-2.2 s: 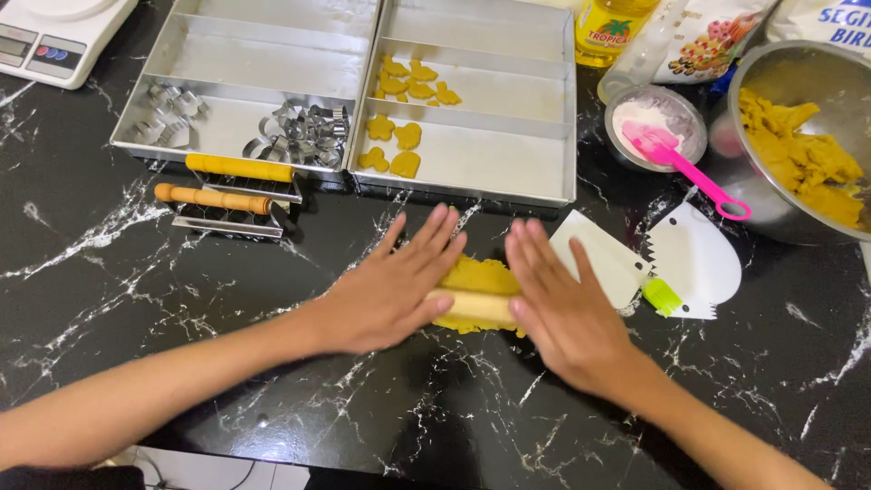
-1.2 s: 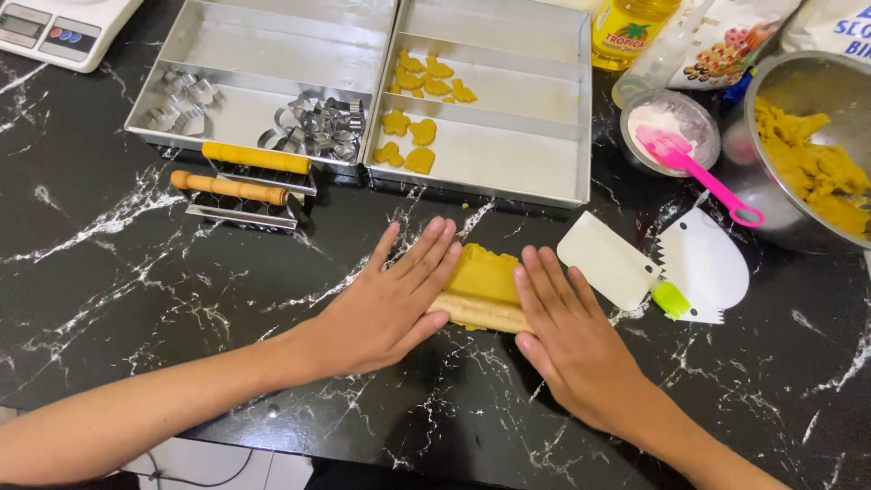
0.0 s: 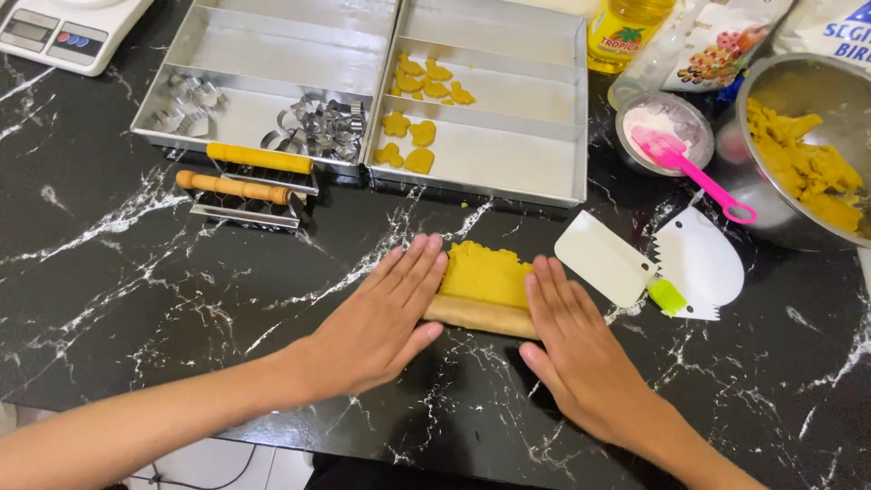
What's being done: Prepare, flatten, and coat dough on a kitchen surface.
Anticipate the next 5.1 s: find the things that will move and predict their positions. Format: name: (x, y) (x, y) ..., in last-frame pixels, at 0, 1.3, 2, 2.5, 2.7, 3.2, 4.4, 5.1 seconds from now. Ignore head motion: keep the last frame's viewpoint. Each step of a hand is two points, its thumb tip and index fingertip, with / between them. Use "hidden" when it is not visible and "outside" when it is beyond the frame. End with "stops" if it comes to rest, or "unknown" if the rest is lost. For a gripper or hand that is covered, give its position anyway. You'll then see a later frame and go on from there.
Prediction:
wooden rolling pin: (479, 316) (483, 284) (482, 314) (481, 244) (486, 264) (481, 298) (487, 261) (478, 317)
left hand: (438, 330)/(438, 256) (452, 247)/(442, 179) (445, 308)/(441, 245) (455, 190)/(455, 123) (454, 218)/(456, 150) (440, 281)/(439, 221) (449, 223)/(449, 162) (429, 324)/(429, 262)
right hand: (526, 349)/(534, 274) (534, 271)/(541, 205) (531, 326)/(527, 261) (544, 189)/(560, 130) (534, 232)/(544, 167) (526, 305)/(538, 240) (538, 234)/(558, 174) (530, 353)/(534, 281)

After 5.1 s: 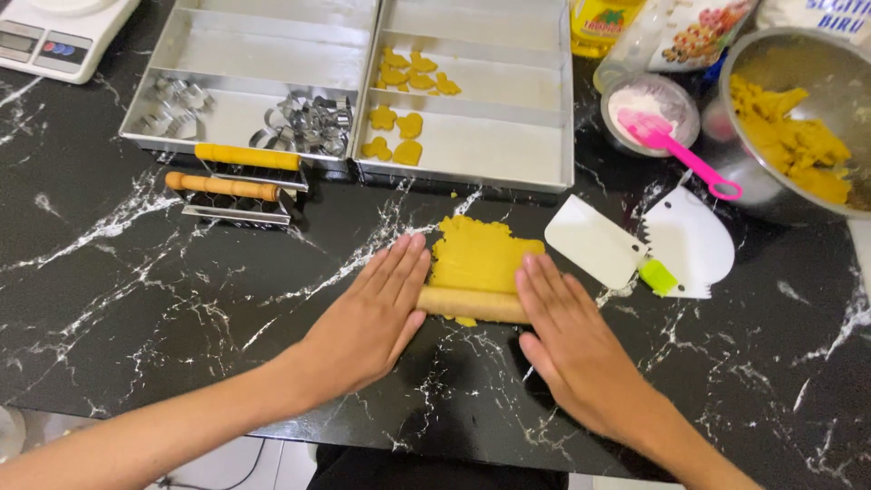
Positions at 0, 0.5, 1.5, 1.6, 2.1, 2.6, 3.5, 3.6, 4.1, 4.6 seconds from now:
wooden rolling pin: (470, 305) (468, 243) (462, 245) (465, 234) (467, 298) (470, 249) (466, 235) (467, 235) (519, 99) (502, 68)
left hand: (422, 313)/(420, 253) (432, 201)/(442, 136) (424, 207)/(434, 138) (424, 188)/(432, 120) (421, 315)/(430, 248) (436, 219)/(451, 151) (421, 200)/(432, 175) (418, 199)/(429, 171) (439, 185)/(445, 151) (457, 144)/(453, 111)
right hand: (522, 338)/(524, 267) (517, 205)/(534, 141) (505, 212)/(517, 149) (511, 194)/(525, 132) (520, 324)/(517, 252) (521, 222)/(523, 157) (508, 262)/(526, 231) (509, 259)/(528, 229) (545, 149)/(566, 146) (513, 99)/(540, 107)

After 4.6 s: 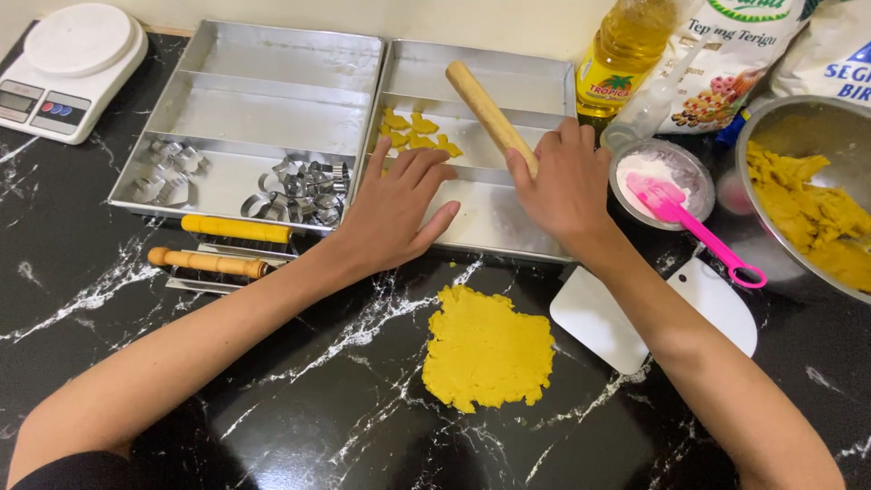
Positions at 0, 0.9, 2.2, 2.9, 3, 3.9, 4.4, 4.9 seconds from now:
white rectangular dough scraper: (603, 318) (608, 322) (583, 321) (591, 336) (595, 338) (597, 349) (596, 351) (584, 356)
left hand: (452, 207)/(448, 173) (555, 367)/(564, 327) (479, 380)/(523, 309) (504, 373)/(523, 303) (515, 384)/(534, 314) (527, 383)/(542, 319) (499, 343)/(523, 298) (489, 349)/(515, 304)
right hand: (512, 157)/(539, 164) (605, 314)/(628, 289) (577, 365)/(611, 300) (573, 365)/(589, 288) (574, 362)/(586, 286) (566, 359)/(597, 285) (556, 319)/(580, 292) (554, 318)/(565, 306)

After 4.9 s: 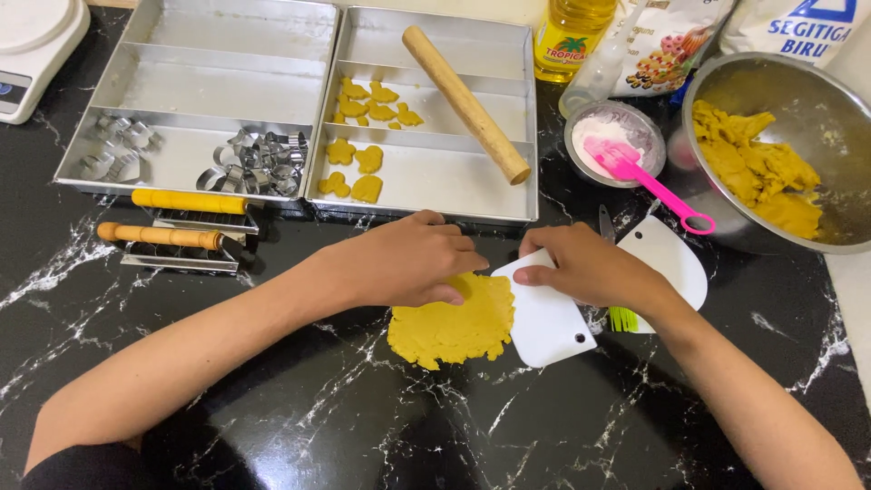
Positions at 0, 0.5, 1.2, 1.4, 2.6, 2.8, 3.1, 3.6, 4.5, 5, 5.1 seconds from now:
flattened yellow dough piece: (452, 314) (447, 312) (446, 313) (445, 314) (435, 313) (437, 313) (446, 300) (480, 278) (446, 295) (451, 300) (452, 301)
white rectangular dough scraper: (544, 308) (532, 314) (536, 306) (518, 318) (471, 311) (456, 309) (466, 301) (582, 288) (575, 312) stops
left hand: (456, 310)/(480, 265) (459, 318)/(509, 271) (468, 320)/(498, 293) (471, 314)/(484, 298) (443, 309)/(464, 290) (448, 307)/(458, 284) (452, 293)/(473, 252) (490, 266)/(487, 244) (444, 288)/(452, 264) (444, 298)/(436, 264) (440, 296)/(432, 266)
right hand: (519, 278)/(531, 267) (515, 263)/(514, 269) (521, 257)/(530, 261) (504, 270)/(514, 272) (495, 267)/(493, 253) (485, 275)/(477, 246) (496, 264)/(483, 234) (570, 263)/(554, 238) (484, 304)/(469, 270) (496, 322)/(474, 264) (488, 304)/(475, 272)

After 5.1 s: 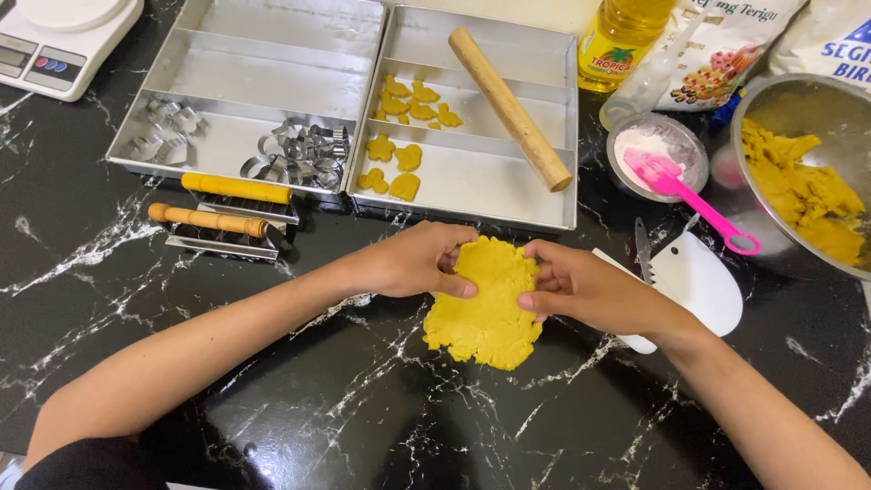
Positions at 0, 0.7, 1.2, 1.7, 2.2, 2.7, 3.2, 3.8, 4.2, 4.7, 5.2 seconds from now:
left hand: (474, 296)/(466, 266) (454, 246)/(459, 227) (438, 241)/(437, 235) (453, 244)/(448, 232) (445, 240)/(447, 228) (430, 240)/(439, 233) (429, 242)/(438, 237) (530, 330)/(518, 317) (515, 342)/(514, 324) (500, 348)/(531, 324) (499, 348)/(507, 315)
right hand: (521, 308)/(508, 275) (530, 273)/(530, 252) (527, 273)/(528, 256) (526, 274)/(527, 259) (531, 274)/(532, 257) (541, 266)/(544, 252) (544, 270)/(548, 254) (576, 274)/(582, 257) (580, 270)/(591, 255) (559, 329)/(579, 294) (530, 331)/(548, 294)

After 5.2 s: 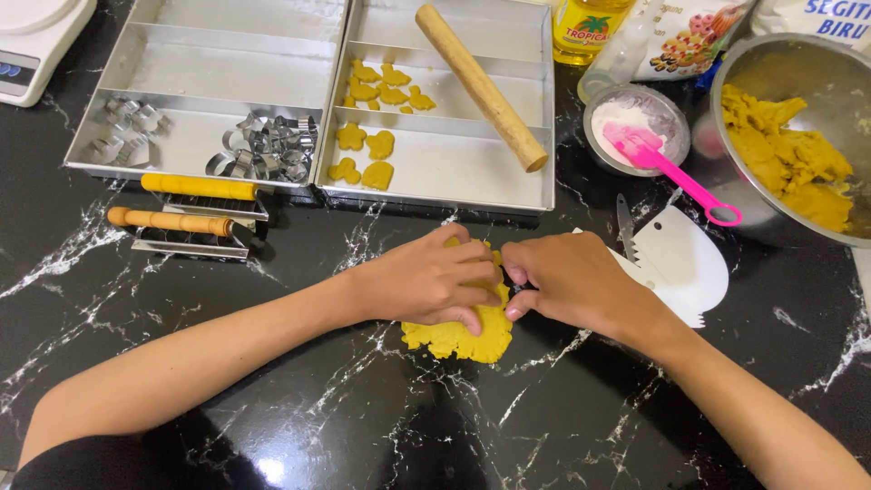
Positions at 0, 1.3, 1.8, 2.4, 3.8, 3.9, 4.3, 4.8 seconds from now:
wooden rolling pin: (480, 88) (489, 87) (469, 260) (446, 285) (416, 337) (413, 350) (426, 314) (417, 345)
left hand: (477, 339)/(485, 303) (455, 172)/(459, 151) (419, 218)/(412, 157) (435, 255)/(424, 190) (406, 361)/(406, 288) (400, 390)/(403, 314) (423, 321)/(424, 248) (407, 385)/(413, 305)
right hand: (511, 318)/(527, 279) (503, 143)/(523, 98) (505, 290)/(492, 244) (499, 269)/(499, 213) (505, 389)/(498, 313) (509, 417)/(496, 341) (503, 369)/(515, 284) (507, 431)/(500, 349)

